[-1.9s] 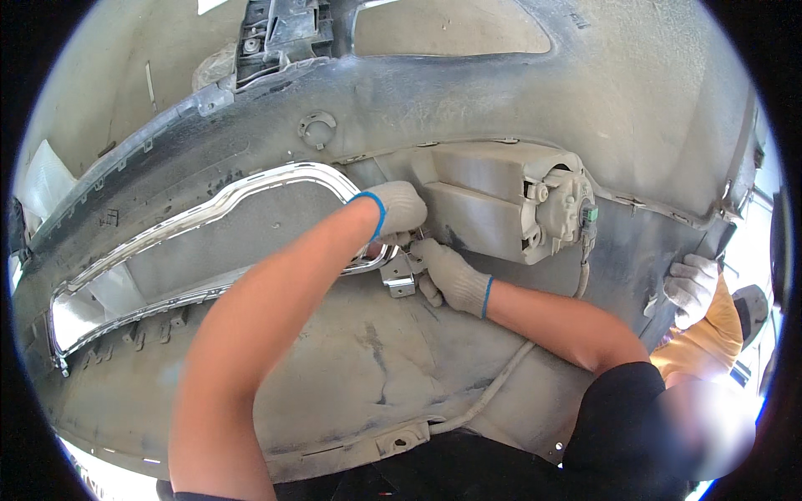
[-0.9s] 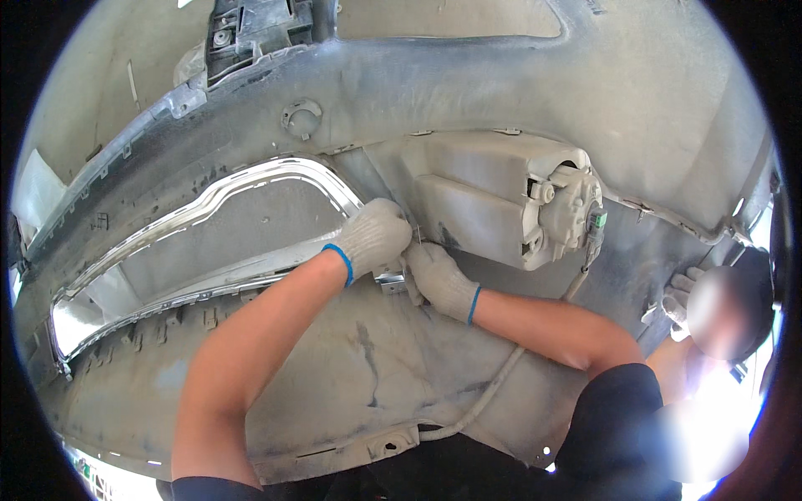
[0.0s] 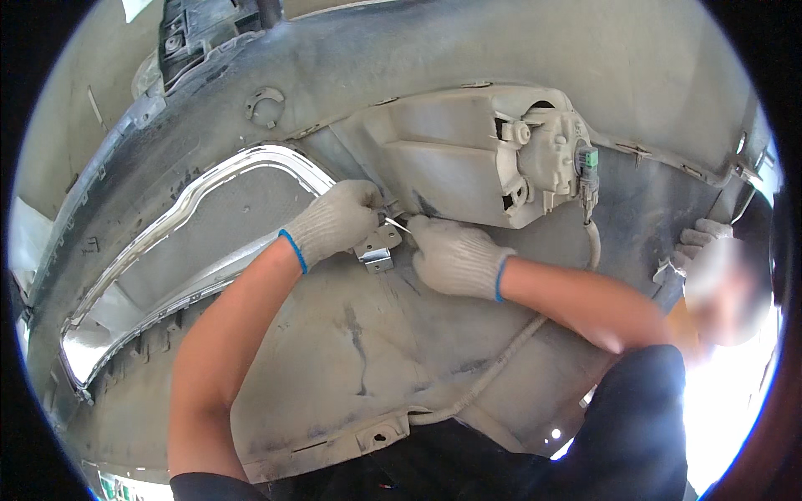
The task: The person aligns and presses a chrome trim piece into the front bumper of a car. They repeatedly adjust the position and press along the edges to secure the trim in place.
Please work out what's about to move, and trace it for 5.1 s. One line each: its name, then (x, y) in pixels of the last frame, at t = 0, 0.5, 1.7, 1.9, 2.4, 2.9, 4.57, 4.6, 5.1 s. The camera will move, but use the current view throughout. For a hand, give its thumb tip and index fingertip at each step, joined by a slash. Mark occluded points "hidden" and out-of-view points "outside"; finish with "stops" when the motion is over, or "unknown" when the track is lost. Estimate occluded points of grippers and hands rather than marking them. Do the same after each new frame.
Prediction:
chrome grille trim frame: (182, 208) (181, 211) (190, 207) (188, 208) (188, 208) (190, 205) (176, 223) (175, 224) (180, 220)
small thin metal pry tool: (399, 225) (392, 206) hidden hidden (397, 225) (399, 244) hidden hidden (377, 218)
left hand: (368, 219)/(369, 220) (373, 211)/(381, 214) (387, 215)/(390, 215) (391, 211)/(390, 208) (395, 204)/(402, 199) (394, 203)/(393, 199) (385, 203)/(360, 215) (388, 203)/(359, 219) (381, 200)/(365, 221)
right hand: (421, 254)/(423, 242) (440, 228)/(429, 211) (408, 233)/(409, 226) (414, 247)/(415, 233) (399, 234)/(403, 224) (414, 282)/(415, 265) (403, 254)/(407, 238) (401, 251)/(405, 236) (391, 246)/(398, 235)

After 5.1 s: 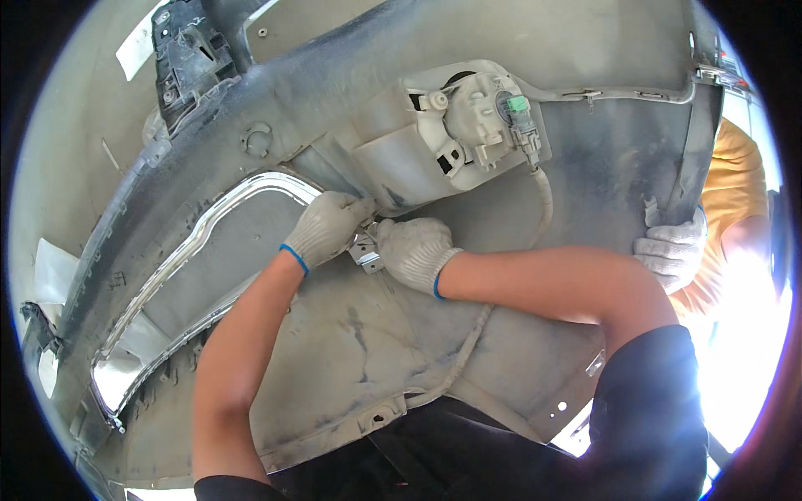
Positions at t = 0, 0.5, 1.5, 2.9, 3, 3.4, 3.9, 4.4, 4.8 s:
small thin metal pry tool: (372, 223) (373, 223) (373, 222) (386, 230) (387, 231) (392, 222) hidden hidden hidden
left hand: (371, 203)/(361, 227) (370, 203)/(365, 223) (374, 201)/(364, 225) (311, 271)/(310, 254) (315, 270)/(314, 254) (317, 265)/(318, 252) (328, 252)/(325, 247) stops
right hand: (389, 247)/(395, 236) (394, 245)/(398, 234) (388, 245)/(394, 237) (392, 237)/(406, 240) (394, 238)/(407, 241) (394, 237)/(412, 236) (391, 234)/(390, 213) (381, 232)/(369, 208) (374, 231)/(379, 217)

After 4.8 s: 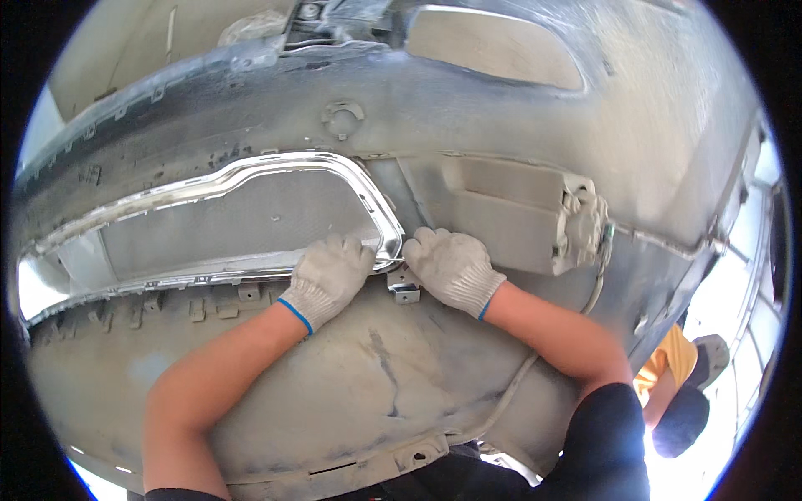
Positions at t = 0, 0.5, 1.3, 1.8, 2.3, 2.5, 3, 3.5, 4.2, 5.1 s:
small thin metal pry tool: hidden hidden (390, 178) (392, 179) (408, 183) (402, 181) (387, 160) hidden hidden (369, 161)
left hand: (357, 266)/(355, 259) (370, 259)/(363, 249) (388, 188)/(379, 194) (392, 184)/(378, 198) (386, 182)/(375, 193) (389, 178)/(386, 191) (367, 173)/(364, 192) (373, 184)/(360, 194) (361, 187)/(362, 192) (360, 172)/(365, 191)
right hand: (413, 266)/(421, 255) (421, 258)/(421, 246) (399, 208)/(400, 210) (400, 206)/(396, 205) (412, 215)/(396, 198) (405, 209)/(398, 202) (433, 171)/(428, 169) (407, 190)/(401, 189) (408, 191)/(402, 188) (401, 198)/(405, 176)

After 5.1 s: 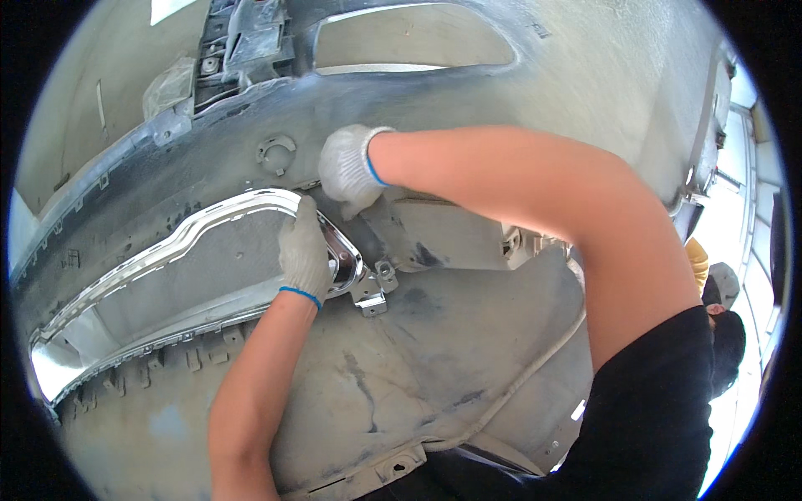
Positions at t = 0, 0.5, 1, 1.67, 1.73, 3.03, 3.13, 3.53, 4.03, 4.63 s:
small thin metal pry tool: (313, 185) (316, 187) hidden hidden hidden (391, 271) (394, 268) (395, 272) (390, 272) hidden
left hand: (307, 199)/(320, 214) (320, 200)/(331, 211) (322, 202)/(334, 215) (330, 201)/(338, 214) (337, 200)/(338, 213) (377, 281)/(365, 250) (378, 279)/(365, 249) (379, 280)/(367, 251) (379, 277)/(366, 251) (368, 267)/(366, 249)
right hand: (352, 215)/(353, 191) (353, 220)/(356, 193) (358, 221)/(362, 203) (394, 268)/(391, 256) (400, 273)/(397, 257) (407, 291)/(412, 287) (412, 286)/(418, 281) (408, 289)/(416, 287) (401, 287)/(407, 288) (386, 303)/(395, 298)

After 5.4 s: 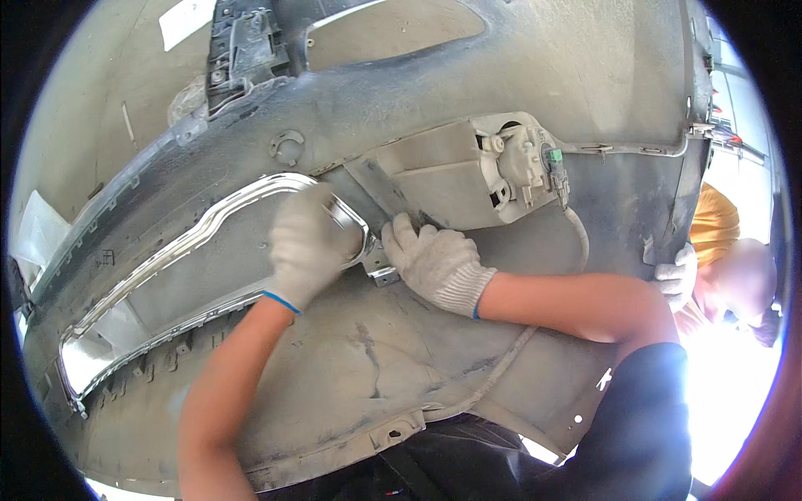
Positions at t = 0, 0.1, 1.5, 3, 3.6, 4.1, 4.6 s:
small thin metal pry tool: hidden hidden hidden (338, 181) (352, 205) (355, 190) (358, 176)
left hand: (353, 226)/(335, 206) (323, 216)/(309, 209) (297, 190)/(303, 186) (353, 216)/(347, 224) (337, 261)/(341, 249) (340, 259)/(344, 247) (309, 290)/(311, 264)
right hand: (415, 255)/(400, 225) (409, 248)/(393, 218) (382, 250)/(386, 232) (356, 200)/(366, 201) (353, 209)/(363, 203) (354, 205)/(365, 198) (373, 197)/(377, 190)

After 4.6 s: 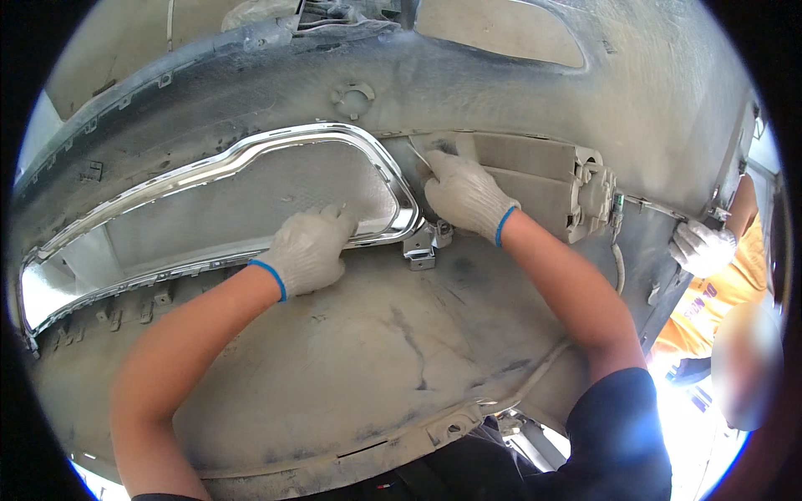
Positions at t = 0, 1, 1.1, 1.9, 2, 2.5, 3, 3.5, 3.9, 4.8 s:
small thin metal pry tool: (420, 154) hidden hidden (396, 145) (403, 187) (361, 236) (374, 236) (379, 234) (385, 240) (376, 242)
left hand: (333, 258)/(341, 230) (339, 249)/(342, 229) (341, 248)/(343, 229) (341, 247)/(346, 233) (342, 246)/(347, 232) (333, 255)/(340, 233) (351, 253)/(358, 235) (356, 251)/(358, 234) (355, 252)/(355, 239) (345, 259)/(346, 249)
right hand: (432, 180)/(432, 174) (397, 196)/(390, 180) (399, 179)/(397, 164) (408, 176)/(405, 166) (419, 203)/(408, 195) (401, 241)/(397, 227) (395, 244)/(397, 230) (391, 238)/(403, 232) (392, 242)/(402, 232) (389, 249)/(383, 237)

